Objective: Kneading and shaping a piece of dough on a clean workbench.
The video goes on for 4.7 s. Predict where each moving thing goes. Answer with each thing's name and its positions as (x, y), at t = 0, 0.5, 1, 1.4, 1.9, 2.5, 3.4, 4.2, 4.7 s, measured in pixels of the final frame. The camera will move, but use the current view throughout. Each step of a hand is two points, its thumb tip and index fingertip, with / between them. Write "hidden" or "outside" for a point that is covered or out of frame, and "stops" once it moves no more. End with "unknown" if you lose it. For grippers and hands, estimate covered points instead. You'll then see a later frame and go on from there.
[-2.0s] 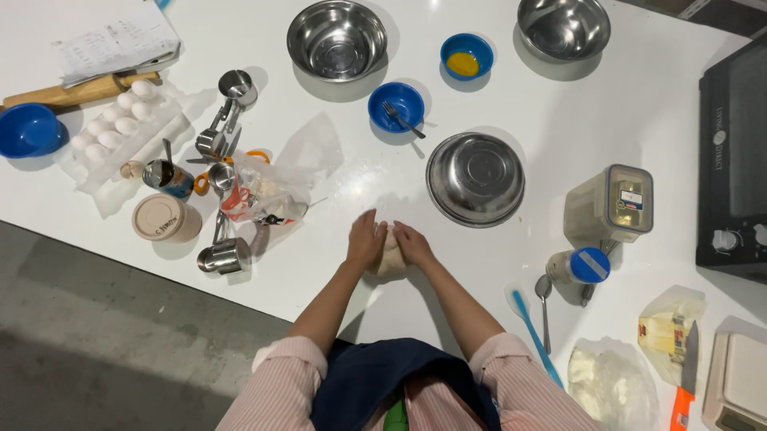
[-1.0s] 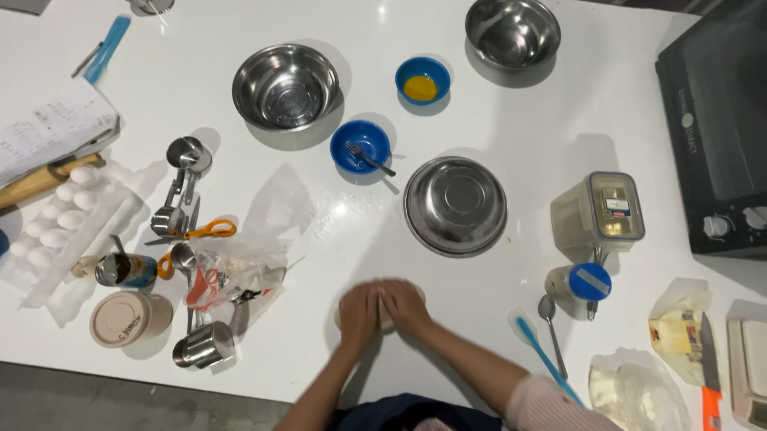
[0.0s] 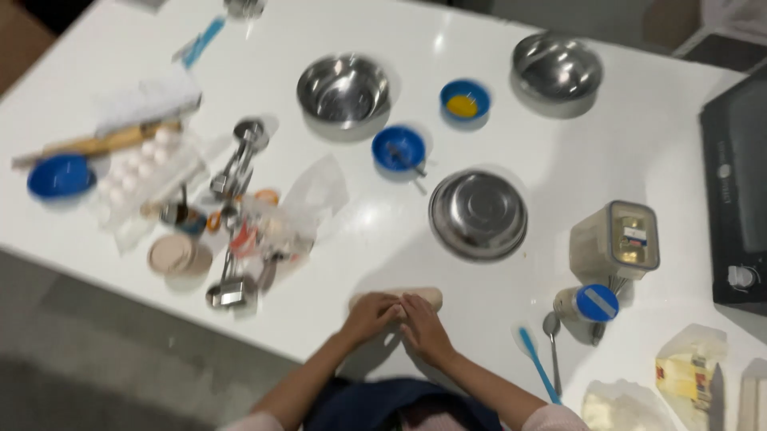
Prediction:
pale lump of dough: (397, 302) (379, 345) (379, 336) (388, 338) (397, 346) (422, 356) (444, 380) (428, 362) (409, 347)
left hand: (397, 307)/(398, 299) (318, 286)/(318, 283) (278, 236)/(281, 234) (289, 252)/(287, 252) (287, 249)/(286, 252) (283, 253)/(284, 250) (385, 335)/(375, 298) (369, 292)/(375, 284) (378, 299)/(381, 274)
right hand: (402, 324)/(402, 298) (364, 372)/(358, 347) (366, 356)/(363, 340) (371, 351)/(372, 345) (353, 356)/(359, 330) (405, 379)/(421, 353) (456, 381)/(476, 377) (426, 363)/(437, 348) (399, 353)/(402, 335)

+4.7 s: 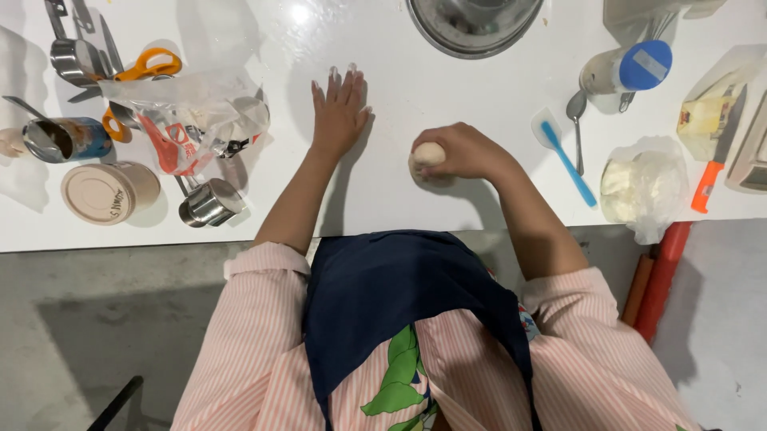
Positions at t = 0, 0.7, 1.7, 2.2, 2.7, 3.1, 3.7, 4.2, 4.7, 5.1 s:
pale lump of dough: (430, 162) (415, 149) (387, 94) (375, 164) (360, 78) (375, 142) (349, 43) (392, 158) (424, 168) (407, 171)
left hand: (367, 108)/(357, 73) (384, 147)/(387, 138) (362, 91)/(352, 88) (358, 139)/(355, 125) (309, 17)/outside (375, 156)/(366, 132) outside (394, 176)/(374, 143) (409, 163)/(404, 148) (423, 166)/(417, 135)
right hand: (422, 173)/(416, 149) (390, 156)/(393, 128) (434, 69)/(426, 67) (359, 154)/(366, 125) (324, 12)/outside (382, 154)/(374, 130) outside (425, 135)/(418, 118) (438, 95)/(429, 99) (400, 159)/(416, 134)

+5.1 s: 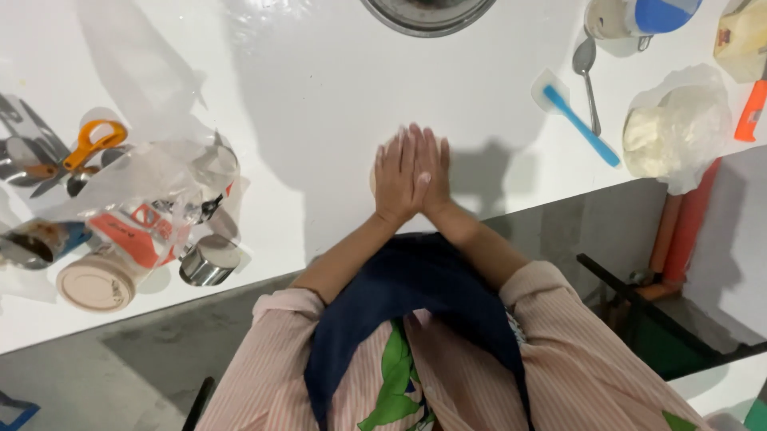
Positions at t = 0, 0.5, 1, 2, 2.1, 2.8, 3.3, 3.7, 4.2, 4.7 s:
pale lump of dough: (409, 177) (428, 129) (405, 177) (395, 190) (391, 182) (384, 131) (384, 151) (378, 165) (368, 132) (374, 171)
left hand: (424, 172)/(411, 139) (417, 90)/(422, 93) (413, 187)/(413, 157) (378, 190)/(379, 179) (346, 165)/(345, 161) (351, 121)/(346, 111) (337, 110)/(356, 123) (356, 122)/(362, 132) (348, 72)/(334, 51) (367, 167)/(372, 157)
right hand: (401, 163)/(412, 133) (462, 63)/(450, 51) (409, 189)/(416, 158) (443, 155)/(432, 158) (435, 161)/(424, 168) (418, 107)/(409, 107) (413, 136)/(401, 140) (375, 121)/(373, 120) (370, 76)/(375, 80) (372, 175)/(376, 170)

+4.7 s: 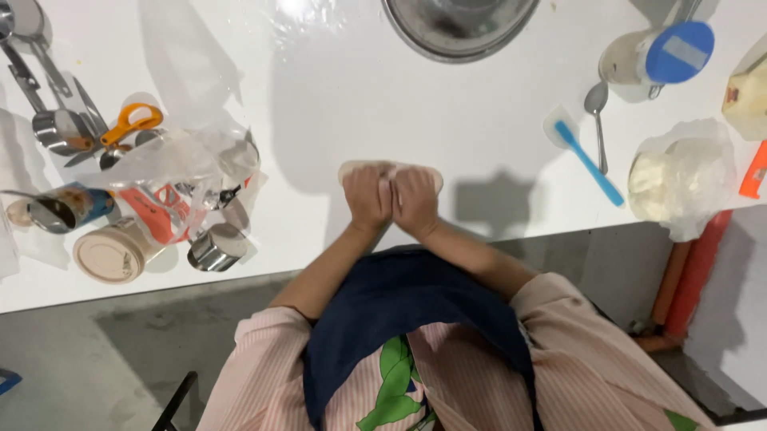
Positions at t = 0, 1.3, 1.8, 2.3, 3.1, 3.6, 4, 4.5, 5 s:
pale lump of dough: (391, 183) (417, 153) (419, 116) (427, 159) (425, 165) (419, 210) (426, 155) (420, 167) (419, 142)
left hand: (385, 178)/(390, 169) (394, 90)/(392, 80) (401, 49)/(388, 18) (423, 160)/(430, 140) (410, 151)/(386, 149) (412, 184)/(411, 159) (412, 131)/(409, 109) (406, 147)/(402, 140) (404, 160)/(380, 146)
right hand: (388, 187)/(393, 182) (400, 96)/(398, 86) (408, 46)/(414, 13) (422, 159)/(424, 158) (449, 119)/(448, 111) (421, 191)/(423, 189) (428, 97)/(432, 113) (420, 140)/(428, 147) (455, 111)/(451, 111)

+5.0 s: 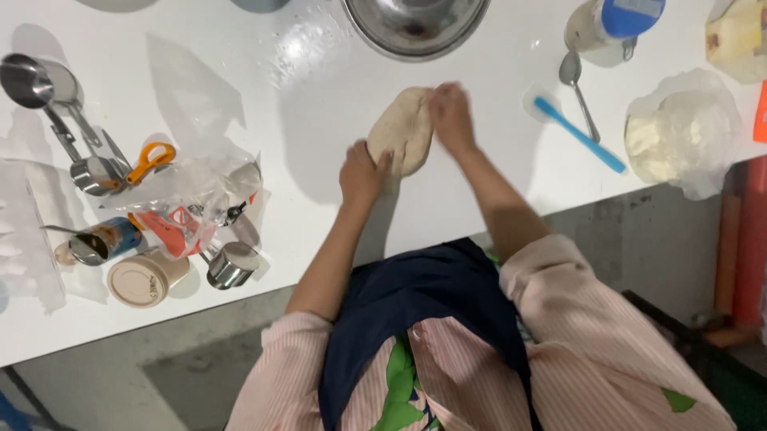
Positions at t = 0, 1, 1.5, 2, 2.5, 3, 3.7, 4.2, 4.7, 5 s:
pale lump of dough: (401, 134) (345, 125) (360, 181) (320, 86) (353, 130) (381, 176) (373, 129) (377, 146) (386, 163) (394, 183)
left hand: (389, 153)/(365, 144) (298, 81)/(281, 64) (351, 189)/(354, 174) (269, 52)/(251, 38) (351, 145)/(340, 151) (350, 144)/(359, 133) (352, 94)/(346, 79) (361, 122)/(358, 117) (384, 196)/(386, 172) (339, 202)/(338, 191)
right hand: (430, 99)/(428, 102) (319, 76)/(325, 81) (357, 187)/(358, 182) (274, 18)/(289, 27) (374, 83)/(364, 90) (357, 134)/(361, 138) (349, 86)/(346, 70) (367, 125)/(371, 113) (399, 205)/(391, 168) (447, 190)/(444, 178)

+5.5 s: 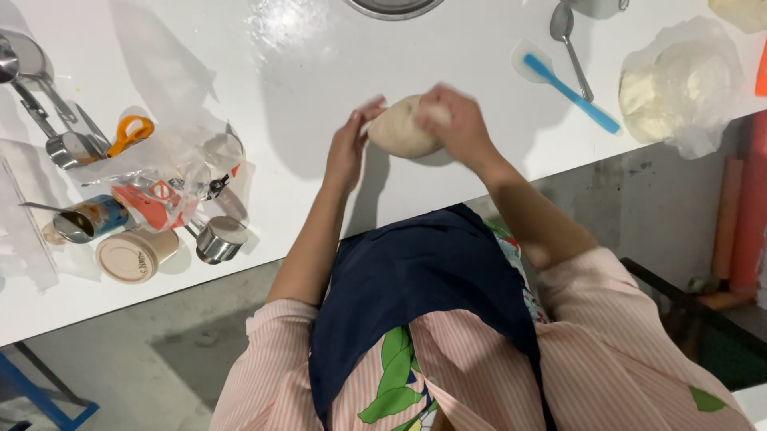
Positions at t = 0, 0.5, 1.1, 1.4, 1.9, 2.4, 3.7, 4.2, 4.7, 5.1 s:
pale lump of dough: (406, 127) (409, 163) (409, 125) (413, 158) (416, 98) (442, 114) (351, 154) (358, 151) (382, 139) (369, 160)
left hand: (354, 111)/(383, 110) (389, 113)/(393, 140) (388, 51)/(383, 45) (398, 124)/(398, 132) (399, 50)/(395, 41) (419, 103)/(415, 99) (346, 230)/(304, 195) (308, 177)/(272, 156) (367, 158)/(342, 136) (343, 169)/(333, 150)
right hand: (424, 100)/(426, 106) (421, 115)/(416, 125) (402, 59)/(408, 71) (408, 138)/(408, 131) (413, 45)/(424, 40) (461, 79)/(456, 73) (379, 101)/(381, 104) (338, 158)/(329, 142) (404, 138)/(401, 112) (377, 122)/(364, 126)

